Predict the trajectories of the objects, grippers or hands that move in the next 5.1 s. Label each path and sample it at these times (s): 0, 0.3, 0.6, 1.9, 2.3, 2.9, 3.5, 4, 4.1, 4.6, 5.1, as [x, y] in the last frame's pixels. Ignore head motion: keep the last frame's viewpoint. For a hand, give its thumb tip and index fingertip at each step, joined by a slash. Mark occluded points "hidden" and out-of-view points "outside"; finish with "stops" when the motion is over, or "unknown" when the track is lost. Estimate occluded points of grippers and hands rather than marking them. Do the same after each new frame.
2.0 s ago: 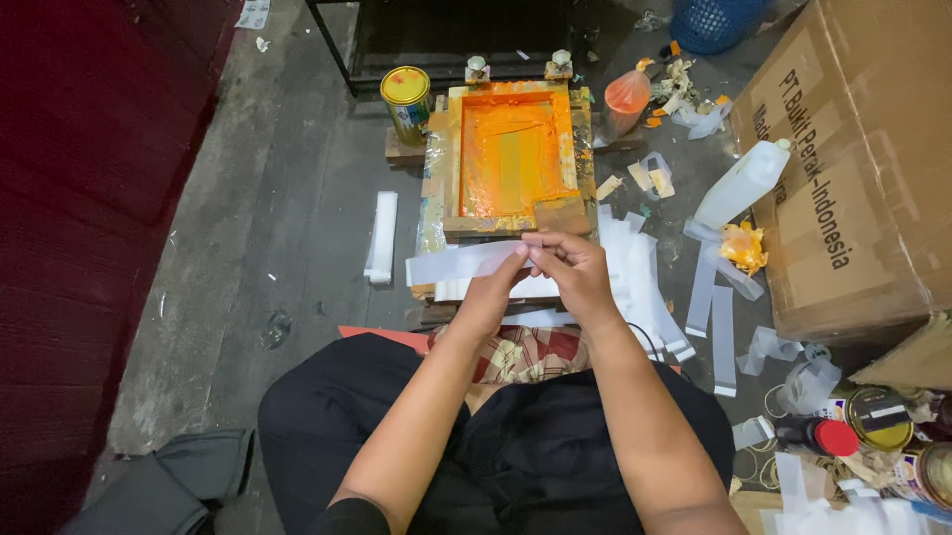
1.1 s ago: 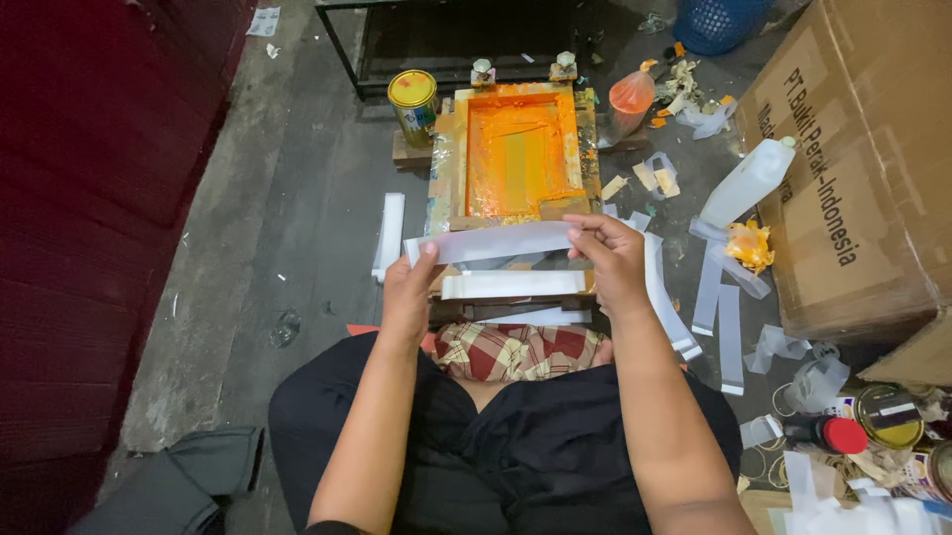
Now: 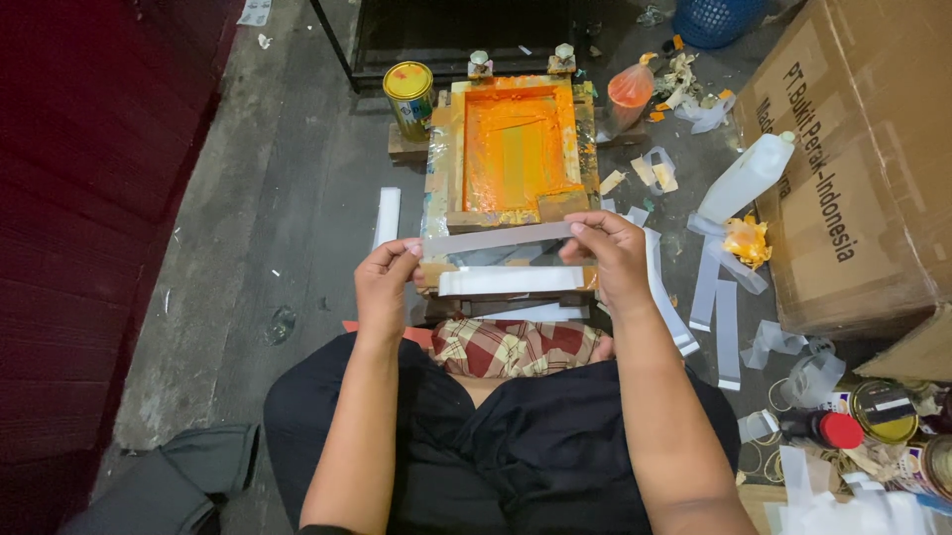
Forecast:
translucent white strip: [498, 238] [497, 231] [499, 230] [551, 266] [536, 259] [464, 253] [458, 251] [457, 253] [467, 254] [492, 260] [480, 257]
left hand: [416, 251]/[418, 242] [418, 248]/[421, 238] [427, 250]/[419, 234] [492, 284]/[494, 270] [436, 251]/[456, 257] [360, 246]/[386, 261] [364, 246]/[374, 260] [454, 262]/[469, 217] [482, 261]/[493, 217] [539, 222]/[555, 234] [489, 243]/[516, 216]
right hand: [576, 228]/[570, 216] [581, 223]/[573, 218] [564, 230]/[574, 219] [501, 266]/[492, 246] [512, 257]/[507, 240] [532, 242]/[529, 227] [538, 240]/[534, 227] [537, 242]/[531, 228] [534, 244]/[528, 230] [521, 251]/[515, 236] [533, 246]/[531, 228]

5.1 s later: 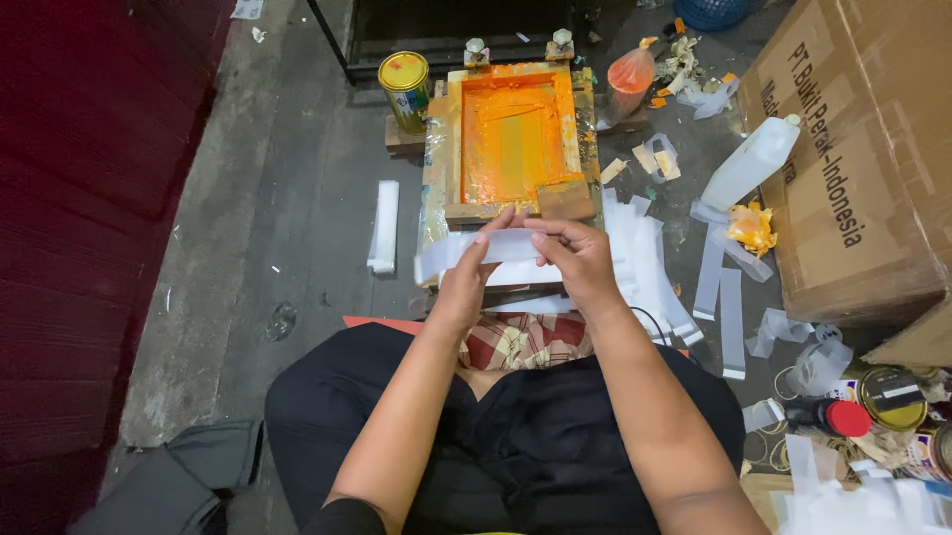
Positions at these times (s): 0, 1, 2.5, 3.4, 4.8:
translucent white strip: [476, 248] [509, 232] [526, 266] [488, 189] [480, 240]
left hand: [484, 234]/[513, 206] [427, 235]/[452, 211] [530, 342]/[525, 318] [488, 240]/[488, 213] [463, 276]/[472, 251]
right hand: [530, 237]/[528, 218] [587, 212]/[586, 197] [528, 209]/[548, 193] [524, 172]/[532, 121] [541, 206]/[537, 181]

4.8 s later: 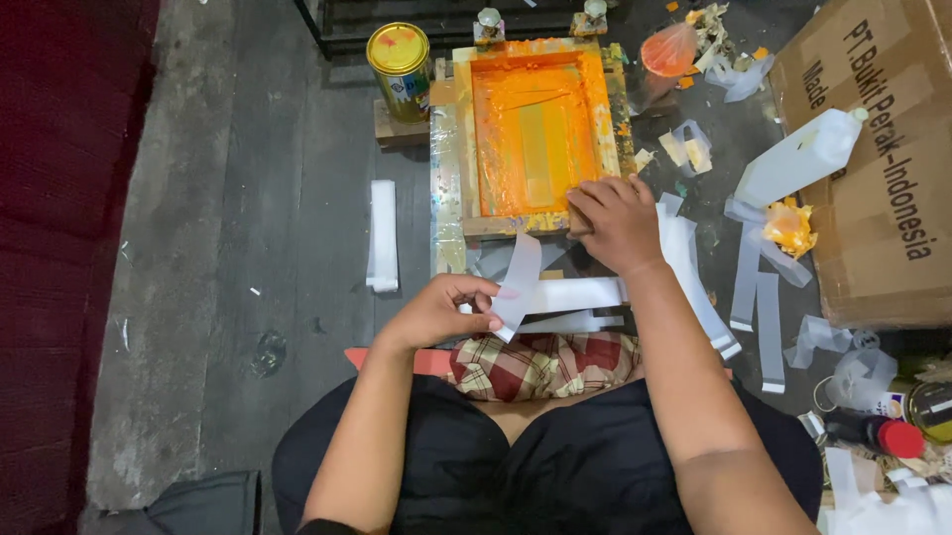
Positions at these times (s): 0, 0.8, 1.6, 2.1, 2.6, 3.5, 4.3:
translucent white strip: [519, 284] [529, 204] [531, 197] [537, 199] [539, 201] hidden hidden
wooden printing screen with orange ink: [535, 140] [541, 96] [546, 102] [545, 101] [546, 103] [538, 148] [534, 143]
small wooden squeegee: [582, 220] [615, 135] [617, 137] [618, 136] [617, 140] [582, 212] [544, 134]
left hand: [501, 330]/[509, 297] [525, 253]/[518, 223] [568, 270]/[545, 226] [575, 272]/[552, 231] [573, 271]/[553, 234] [466, 289]/[464, 262] [490, 267]/[464, 216]
right hand: [573, 224]/[570, 197] [588, 169]/[615, 125] [584, 175]/[611, 134] [587, 177]/[611, 136] [588, 181]/[610, 142] [574, 234]/[571, 185] [553, 140]/[544, 143]

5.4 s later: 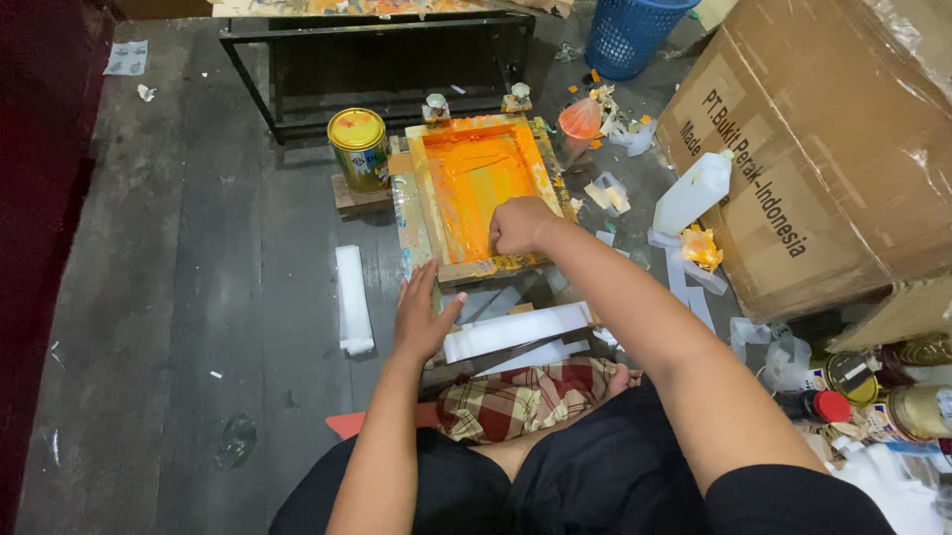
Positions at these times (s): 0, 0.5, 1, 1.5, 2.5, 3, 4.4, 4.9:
small wooden squeegee: [498, 238] [480, 194] [489, 235] [481, 188] [484, 194] [484, 212] [488, 225] [480, 204]
right hand: [504, 240]/[501, 246] [488, 203]/[475, 185] [497, 236]/[503, 243] [489, 202]/[487, 199] [492, 203]/[483, 197] [494, 222]/[482, 218] [498, 235]/[499, 232] [489, 215]/[470, 191]

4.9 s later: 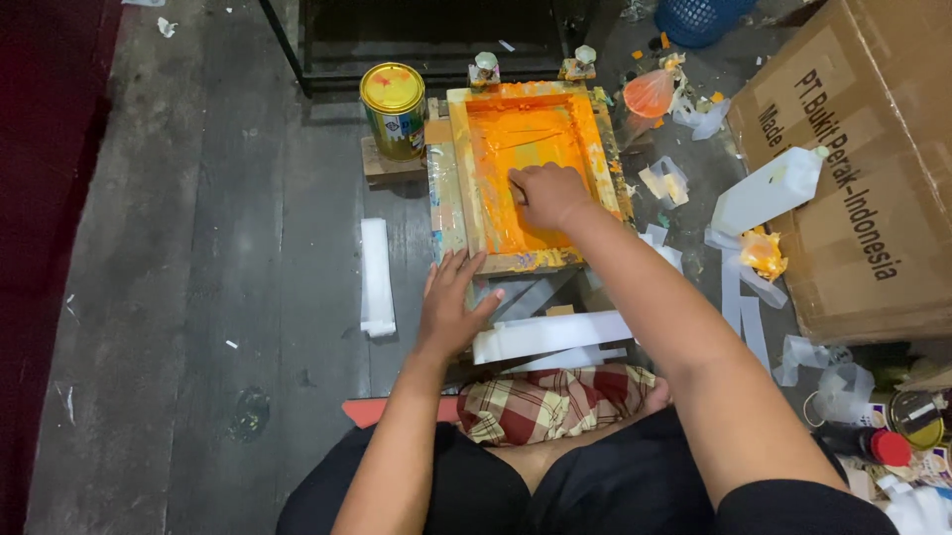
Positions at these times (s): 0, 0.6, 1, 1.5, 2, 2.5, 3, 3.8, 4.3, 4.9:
small wooden squeegee: [521, 192] [521, 198] [523, 194] [539, 225] [518, 193] [540, 225] [515, 190] [530, 217] [526, 196] [530, 212]
right hand: [531, 206]/[511, 176] [532, 202]/[527, 199] [530, 207]/[520, 188] [547, 229]/[546, 239] [529, 213]/[511, 179] [544, 235]/[546, 239] [526, 199]/[513, 184] [536, 226]/[540, 221] [529, 206]/[522, 188] [537, 220]/[534, 219]

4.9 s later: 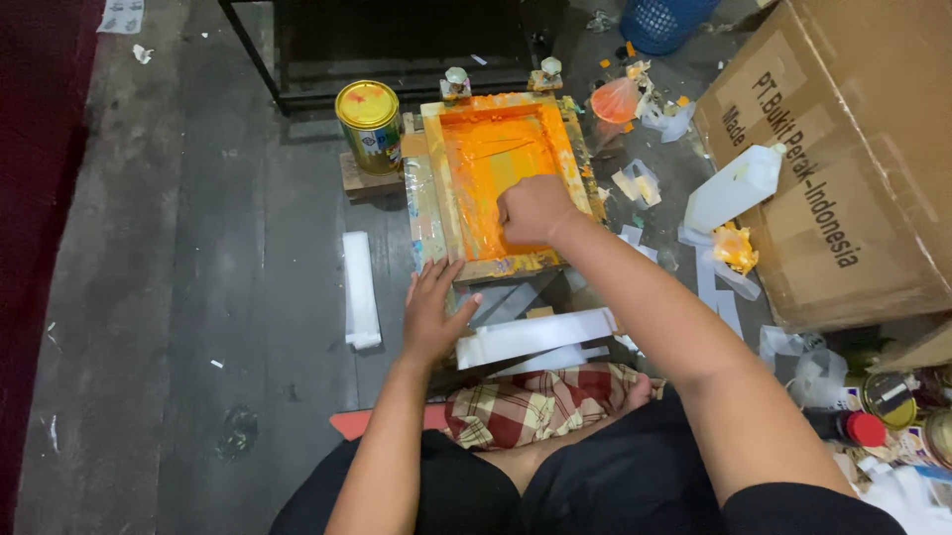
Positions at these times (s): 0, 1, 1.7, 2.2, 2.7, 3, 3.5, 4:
translucent white strip: hidden hidden hidden [584, 281] [584, 281] [571, 253] [575, 265] [638, 367]
wooden printing screen with orange ink: [503, 184] [503, 184] [503, 184] [507, 176] [519, 156] [522, 157] [523, 161] [511, 180]
small wooden squeegee: [504, 217] [551, 250] [591, 224] [591, 217] [613, 181] [616, 182] [611, 191] [581, 227]
left hand: [482, 299]/[464, 260] [481, 299]/[461, 260] [449, 304]/[440, 260] [441, 302]/[438, 258] [517, 290]/[489, 254] [528, 284]/[515, 245] [509, 298]/[508, 280] [457, 349]/[471, 342]
right hand: [511, 224]/[509, 223] [554, 261]/[534, 239] [562, 272]/[562, 222] [563, 256]/[566, 222] [582, 218]/[617, 166] [584, 216]/[624, 163] [580, 226]/[614, 170] [564, 259]/[578, 199]

